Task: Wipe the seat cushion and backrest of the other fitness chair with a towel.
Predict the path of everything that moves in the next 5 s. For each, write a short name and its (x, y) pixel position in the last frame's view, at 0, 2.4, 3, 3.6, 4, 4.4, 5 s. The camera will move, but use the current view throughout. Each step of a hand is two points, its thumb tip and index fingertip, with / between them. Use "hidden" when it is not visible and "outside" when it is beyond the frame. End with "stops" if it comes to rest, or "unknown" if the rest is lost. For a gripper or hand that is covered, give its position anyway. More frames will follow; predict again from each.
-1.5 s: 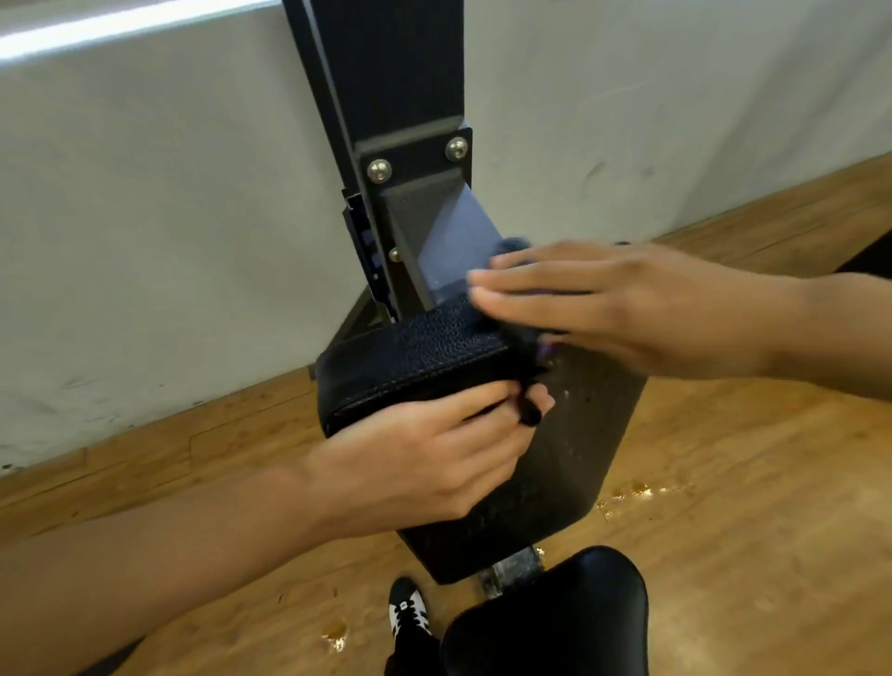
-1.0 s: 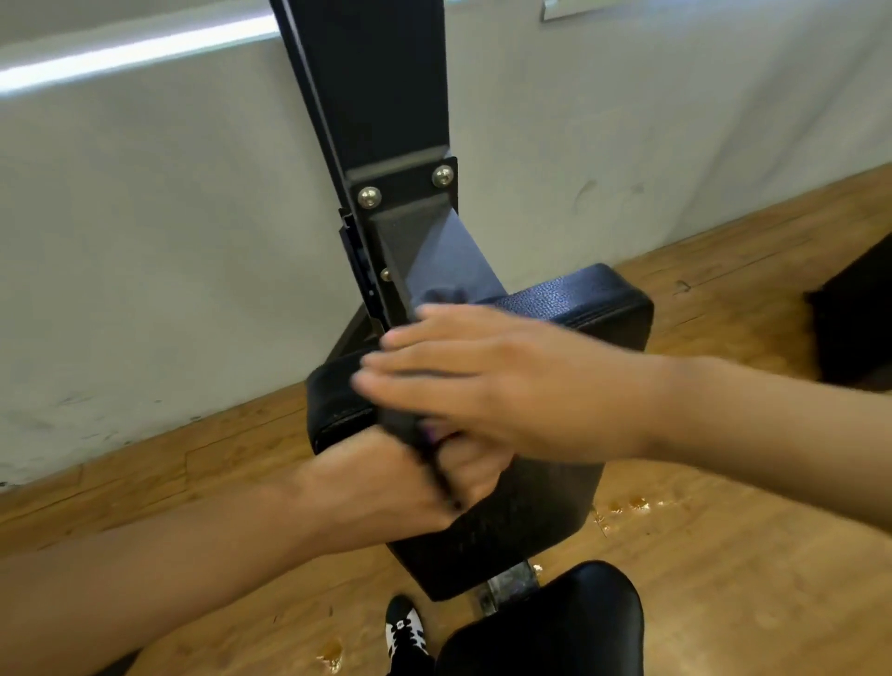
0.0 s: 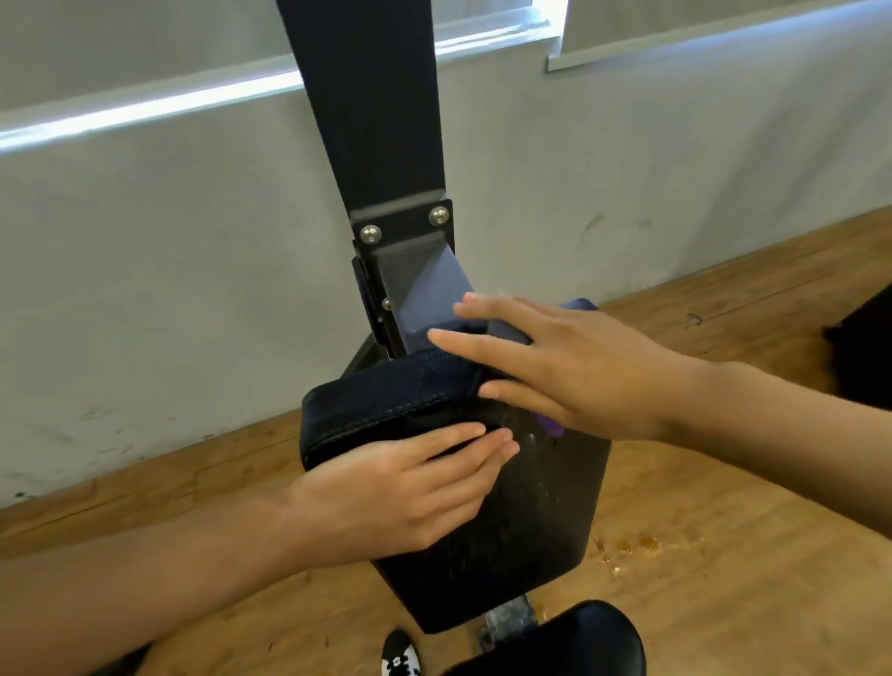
purple and black towel: (513, 365) (386, 381) (579, 326) (602, 324) (642, 345) (638, 337) (621, 424)
left hand: (444, 471)/(493, 441) (443, 473)/(499, 441) (443, 474)/(494, 438) (445, 491)/(498, 450) (496, 516)/(556, 443) (617, 367)/(602, 272) (609, 370)/(607, 286)
right hand: (484, 383)/(436, 321) (433, 347)/(423, 301) (571, 337)/(518, 317) (589, 328)/(558, 302) (637, 317)/(626, 283) (626, 307)/(631, 272) (622, 400)/(608, 379)

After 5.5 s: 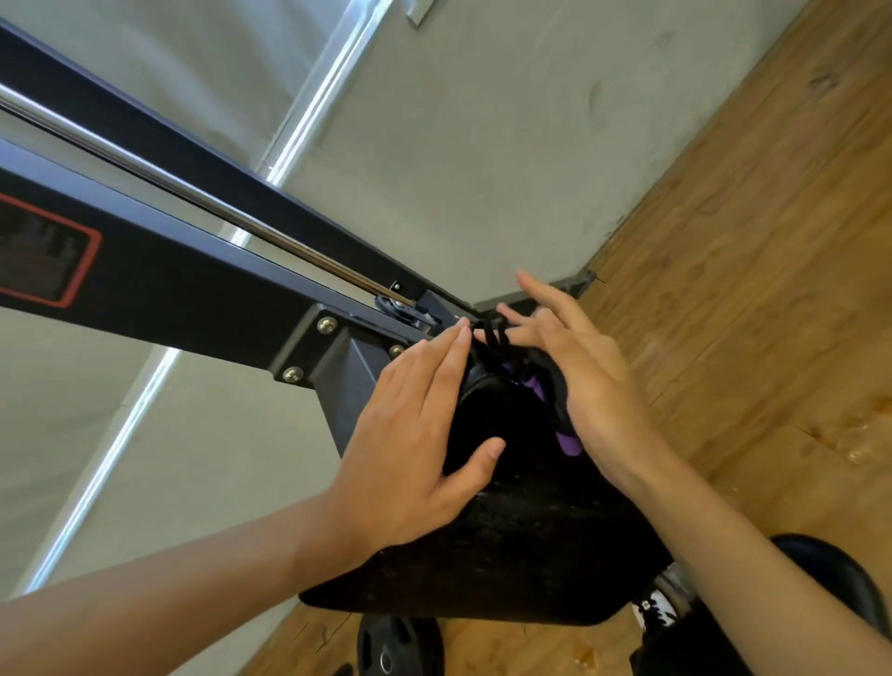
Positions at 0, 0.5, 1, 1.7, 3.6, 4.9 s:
purple and black towel: (544, 390) (555, 379) (553, 413) (492, 362) (597, 346) (549, 381)
left hand: (500, 426)/(465, 327) (502, 427)/(468, 325) (497, 424)/(458, 324) (493, 418)/(461, 334) (526, 470)/(525, 355) (525, 461)/(523, 363)
right hand: (534, 313)/(485, 305) (493, 345)/(460, 309) (533, 360)/(503, 357) (490, 346)/(465, 317) (577, 412)/(588, 419) (532, 395)/(528, 336)

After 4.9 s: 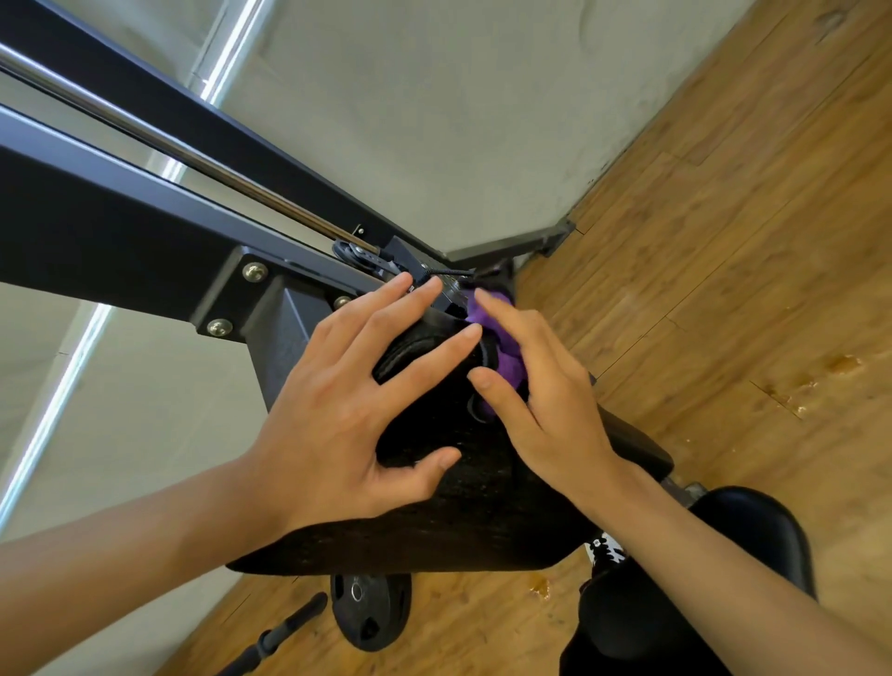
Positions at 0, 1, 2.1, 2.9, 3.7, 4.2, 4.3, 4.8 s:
purple and black towel: (496, 342) (527, 354) (480, 352) (454, 351) (449, 334) (505, 345) (514, 334) (630, 447)
left hand: (461, 431)/(467, 322) (458, 427)/(442, 298) (461, 413)/(415, 277) (454, 405)/(410, 287) (432, 397)/(409, 288) (444, 411)/(421, 284) (452, 407)/(440, 279) (481, 384)/(484, 309)
right hand: (475, 358)/(478, 290) (507, 342)/(486, 323) (444, 330)/(440, 266) (427, 312)/(415, 269) (436, 345)/(424, 289) (486, 336)/(473, 293) (468, 329)/(465, 286) (633, 403)/(605, 406)

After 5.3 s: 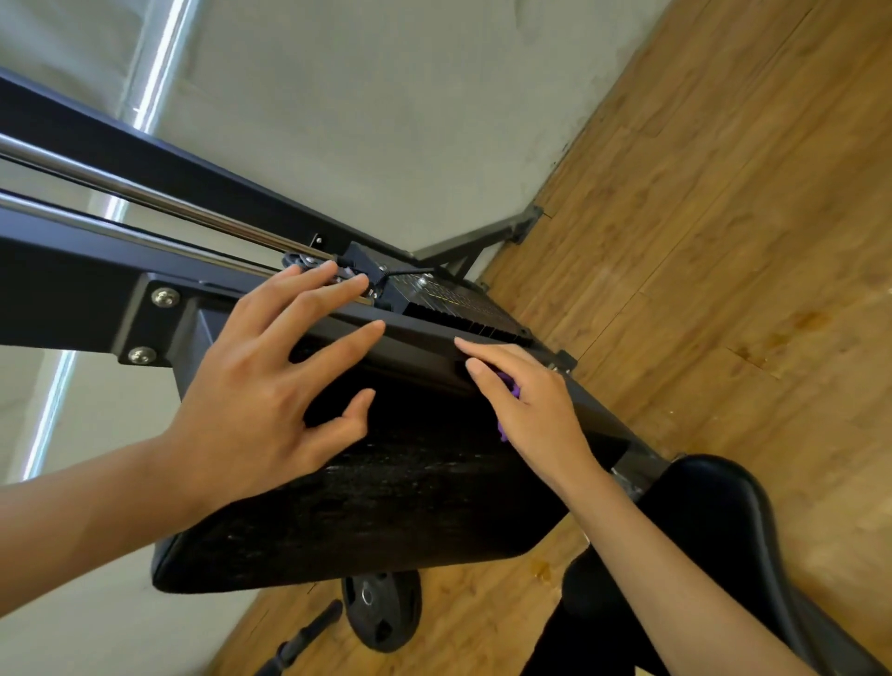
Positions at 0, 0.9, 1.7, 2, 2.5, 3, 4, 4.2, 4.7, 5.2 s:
purple and black towel: (507, 393) (579, 412) (630, 421) (554, 396) (622, 429) (613, 425) (616, 420) (615, 424) (590, 404) (479, 382)
right hand: (475, 362)/(454, 344) (563, 393)/(541, 381) (610, 410)/(594, 398) (532, 382)/(511, 365) (603, 405)/(587, 400) (601, 407)/(584, 399) (609, 409)/(598, 399) (606, 402)/(594, 401) (573, 393)/(555, 387) (458, 360)/(434, 344)

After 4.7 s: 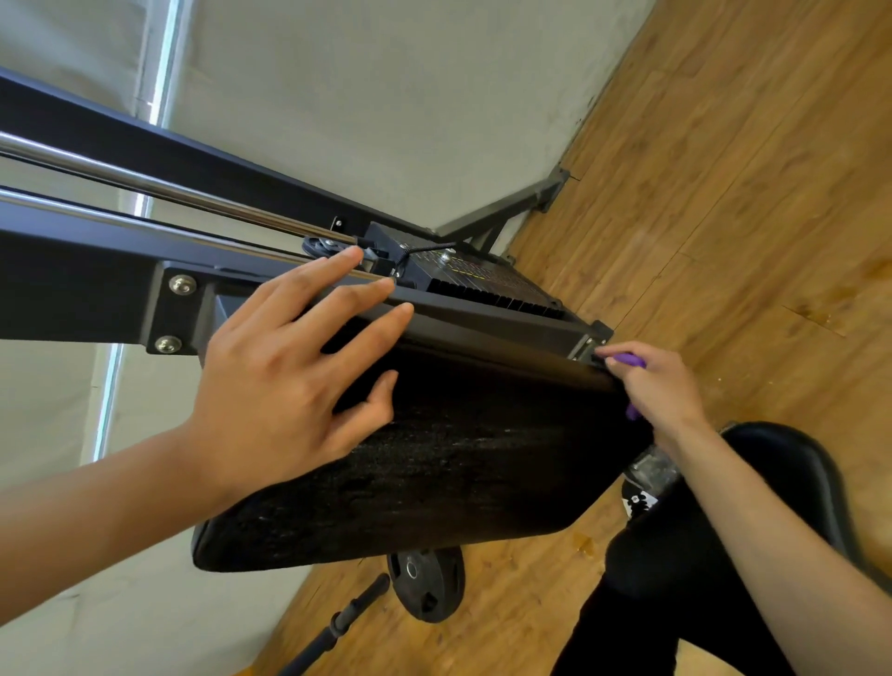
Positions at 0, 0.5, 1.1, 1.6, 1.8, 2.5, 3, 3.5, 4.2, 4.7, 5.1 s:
purple and black towel: (629, 372) (504, 352) (443, 344) (550, 366) (500, 340) (595, 361) (592, 368) (603, 370) (617, 373) (657, 386) (513, 361)
left hand: (391, 358)/(392, 304) (385, 348)/(375, 282) (357, 339)/(327, 218) (365, 344)/(342, 214) (375, 350)/(366, 250) (377, 345)/(371, 266) (375, 342)/(369, 267) (374, 343)/(373, 268) (374, 344)/(371, 270) (375, 344)/(372, 271) (376, 347)/(364, 260)
right hand: (609, 361)/(589, 357) (480, 331)/(453, 315) (424, 321)/(388, 296) (543, 347)/(507, 331) (485, 325)/(450, 300) (586, 356)/(556, 337) (581, 361)/(554, 340) (574, 341)/(550, 343) (588, 358)/(569, 342) (639, 373)/(622, 363) (485, 345)/(449, 320)

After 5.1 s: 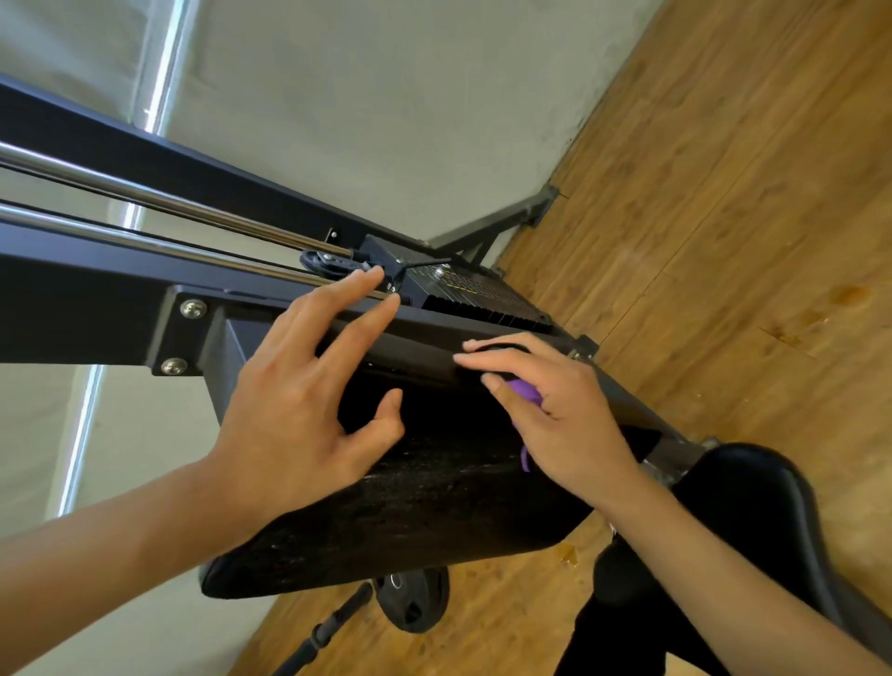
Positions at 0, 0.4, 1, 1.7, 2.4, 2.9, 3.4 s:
purple and black towel: (524, 396) (403, 354) (587, 400) (462, 354) (383, 371) (227, 466) (199, 512)
left hand: (397, 384)/(385, 298) (395, 392)/(357, 259) (395, 389)/(393, 306) (397, 383)/(376, 283) (268, 474)/(242, 380) (260, 547)/(252, 471) (231, 583)/(218, 486)
right hand: (497, 379)/(464, 356) (373, 339)/(338, 313) (579, 388)/(549, 370) (435, 342)/(407, 304) (356, 332)/(323, 309) (250, 509)/(229, 476) (206, 530)/(168, 485)

